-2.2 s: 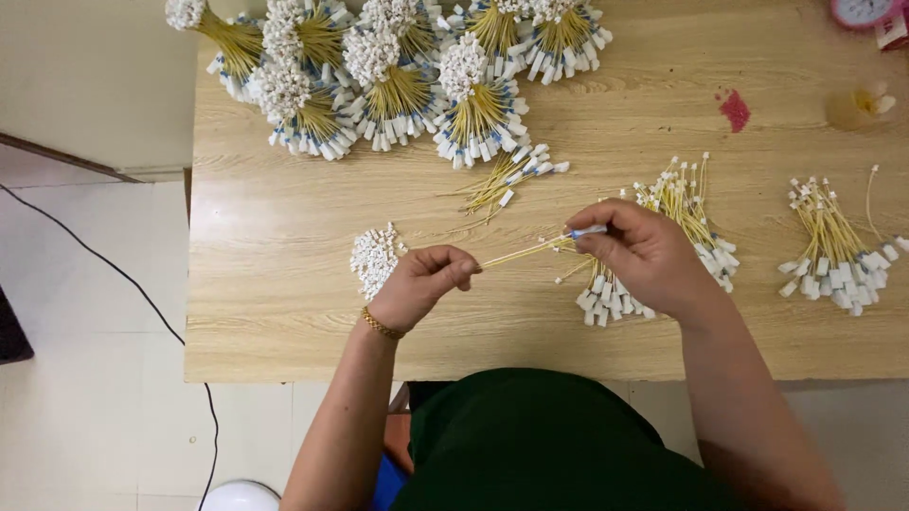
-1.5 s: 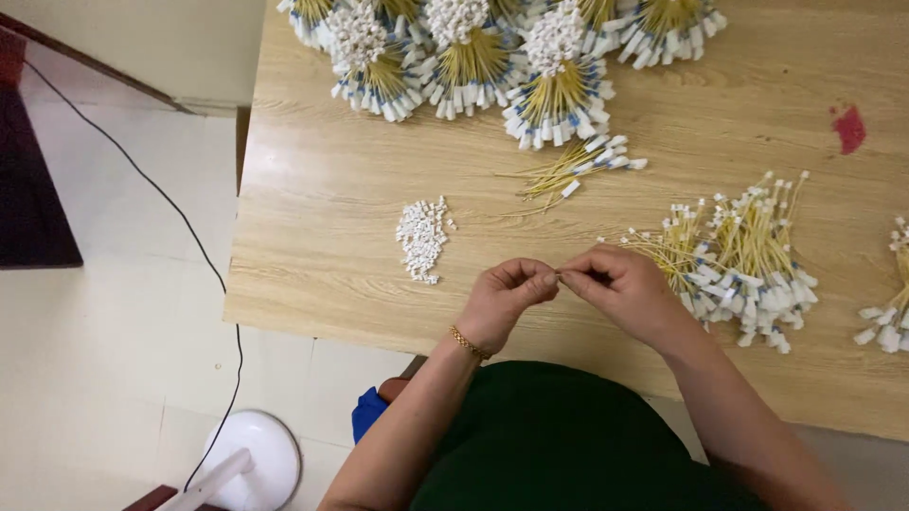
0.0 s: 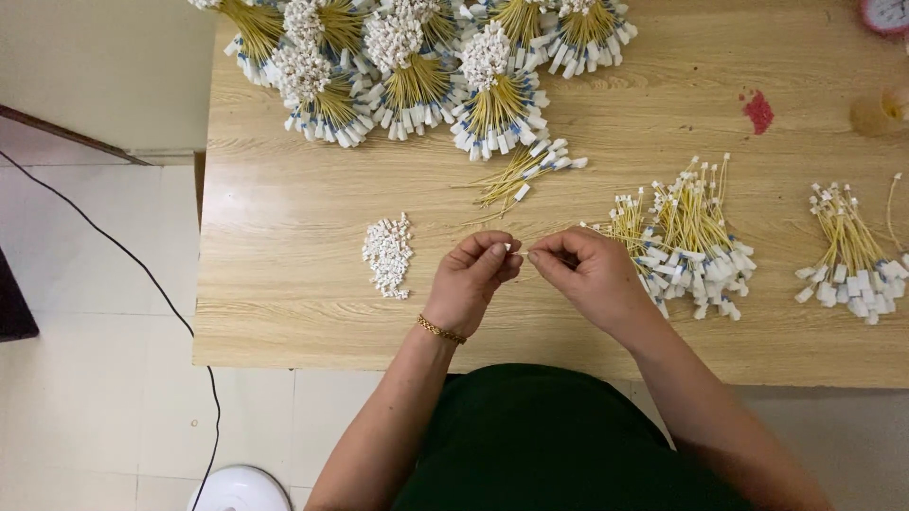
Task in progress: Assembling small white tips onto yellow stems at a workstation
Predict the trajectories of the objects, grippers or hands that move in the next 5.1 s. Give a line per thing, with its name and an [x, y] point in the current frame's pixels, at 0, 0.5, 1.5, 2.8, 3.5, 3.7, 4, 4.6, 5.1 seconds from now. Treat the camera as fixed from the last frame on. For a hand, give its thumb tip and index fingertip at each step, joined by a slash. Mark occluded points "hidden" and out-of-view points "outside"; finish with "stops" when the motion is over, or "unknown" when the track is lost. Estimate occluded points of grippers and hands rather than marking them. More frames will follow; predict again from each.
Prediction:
yellow wire stem with white and blue connector: [551, 254] [559, 253] [556, 267] [538, 258] [583, 268] [591, 267] hidden hidden hidden
yellow wire stem with white and blue connector: [498, 213] [498, 213] [498, 213] [498, 213] [498, 213] [501, 215] [507, 224] [540, 262] [539, 255]
small white plastic tip: [507, 247] [517, 248] [522, 254] [521, 253] [575, 273] [574, 274] [578, 271] hidden hidden
left hand: [501, 248]/[506, 237] [511, 250]/[518, 239] [515, 256]/[520, 247] [515, 254]/[520, 246] [502, 225]/[500, 214] [489, 223]/[482, 218] [500, 230]/[493, 226] [542, 266]/[546, 258] [483, 271]/[484, 273]
right hand: [533, 257]/[533, 253] [538, 252]/[542, 251] [537, 256]/[541, 261] [539, 252]/[548, 260] [579, 255]/[583, 251] [595, 256]/[605, 248] [569, 223]/[574, 200] [549, 263]/[547, 250] [583, 244]/[580, 237]

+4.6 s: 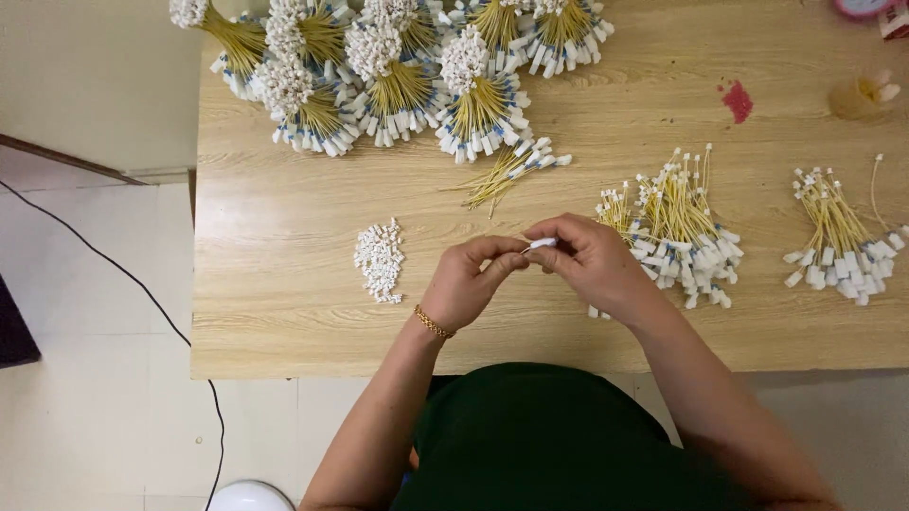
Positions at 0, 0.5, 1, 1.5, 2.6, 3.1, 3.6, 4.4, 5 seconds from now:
yellow wire stem with white and blue connector: [523, 251] [522, 246] [500, 253] [507, 236] [533, 242] [533, 250] [530, 250] [522, 244] [518, 242]
left hand: [525, 255]/[529, 247] [469, 265]/[471, 267] [481, 253]/[484, 259] [392, 214]/[381, 209] [485, 235]/[495, 232] [489, 236]/[502, 235] [489, 235]/[501, 235] [482, 230]/[491, 226] [482, 231]/[494, 229]
right hand: [530, 251]/[528, 239] [562, 231]/[560, 225] [493, 256]/[492, 255] [503, 242]/[504, 241] [513, 244]/[514, 241] [512, 242]/[518, 240] [510, 238]/[516, 242] [503, 244]/[506, 247] [505, 237]/[506, 232]

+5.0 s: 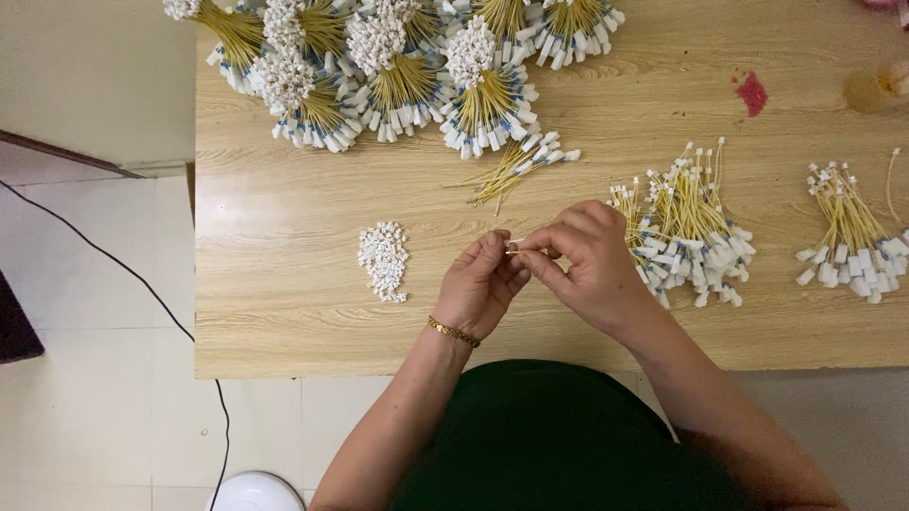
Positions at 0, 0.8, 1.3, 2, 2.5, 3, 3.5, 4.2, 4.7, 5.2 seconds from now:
yellow wire stem with white and blue connector: [534, 254] [539, 251] [542, 248] [570, 245] hidden hidden hidden hidden hidden hidden
yellow wire stem with white and blue connector: hidden hidden hidden hidden [498, 180] [515, 222] [533, 242] [515, 267] [528, 256] [539, 249]
small white plastic tip: [507, 247] [511, 245] [514, 242] [550, 243] hidden hidden hidden hidden hidden hidden
left hand: [494, 239]/[507, 237] [500, 241]/[511, 239] [501, 238]/[512, 236] [519, 205]/[513, 194] [481, 187]/[478, 183] [502, 232]/[501, 226] [495, 256]/[500, 259] [497, 269]/[499, 273] [409, 240]/[403, 235] [472, 231]/[466, 226]
right hand: [522, 250]/[523, 245] [527, 245]/[531, 245] [530, 240]/[533, 246] [559, 242]/[562, 238] [573, 240]/[575, 233] [552, 204]/[548, 192] [579, 229]/[573, 209] [509, 266]/[509, 268] [517, 258]/[518, 256] [527, 250]/[527, 245]

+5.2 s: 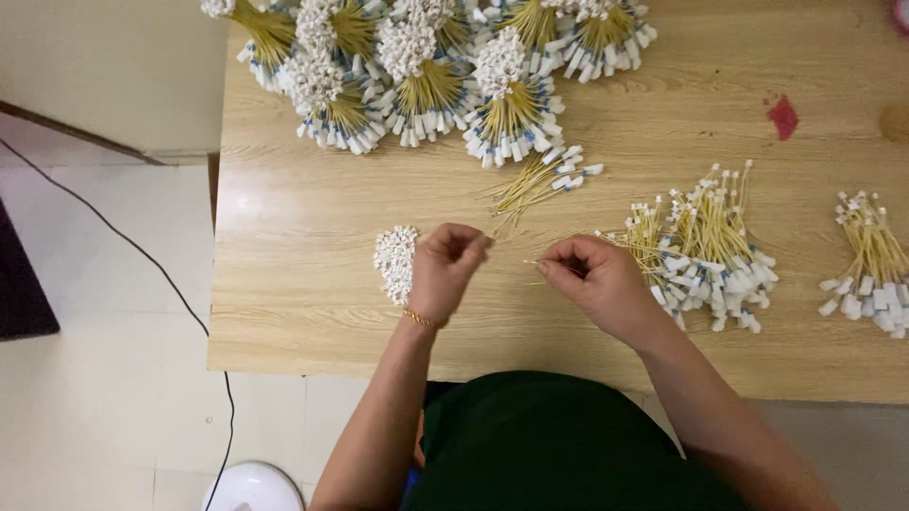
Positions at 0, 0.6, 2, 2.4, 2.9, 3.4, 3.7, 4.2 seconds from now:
yellow wire stem with white and blue connector: [557, 265] [576, 282] [559, 282] [573, 281] [571, 280] [573, 264] hidden hidden
small white plastic tip: [490, 241] [533, 271] [534, 266] [539, 272] [541, 273] hidden hidden hidden
left hand: [489, 243]/[483, 237] [534, 278]/[534, 261] [527, 269]/[532, 259] [533, 274]/[537, 266] [537, 276]/[537, 265] [548, 267]/[548, 258] [544, 268]/[546, 257] [555, 225]/[548, 190]
right hand: [545, 267]/[545, 261] [564, 275]/[565, 282] [557, 292]/[556, 289] [564, 274]/[570, 283] [569, 272]/[573, 283] [569, 268]/[573, 263] [598, 182]/[595, 165] [609, 190]/[611, 174]

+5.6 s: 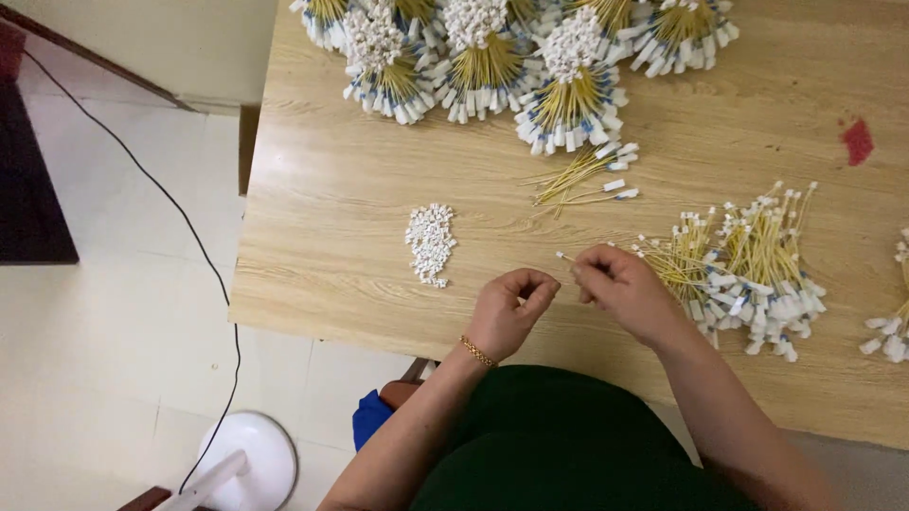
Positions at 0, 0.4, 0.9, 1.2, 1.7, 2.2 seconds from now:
yellow wire stem with white and blue connector: [582, 264] [588, 259] [622, 262] [654, 275] [640, 276] [641, 275]
small white plastic tip: hidden hidden [549, 229] [579, 248] [584, 254] [587, 257]
left hand: [553, 285]/[555, 286] [460, 246]/[455, 240] [548, 233]/[546, 219] [577, 254]/[580, 236] [573, 256]/[583, 243] [574, 259]/[584, 246]
right hand: [578, 269]/[575, 274] [582, 266]/[584, 265] [605, 259]/[600, 253] [618, 267]/[619, 263] stops

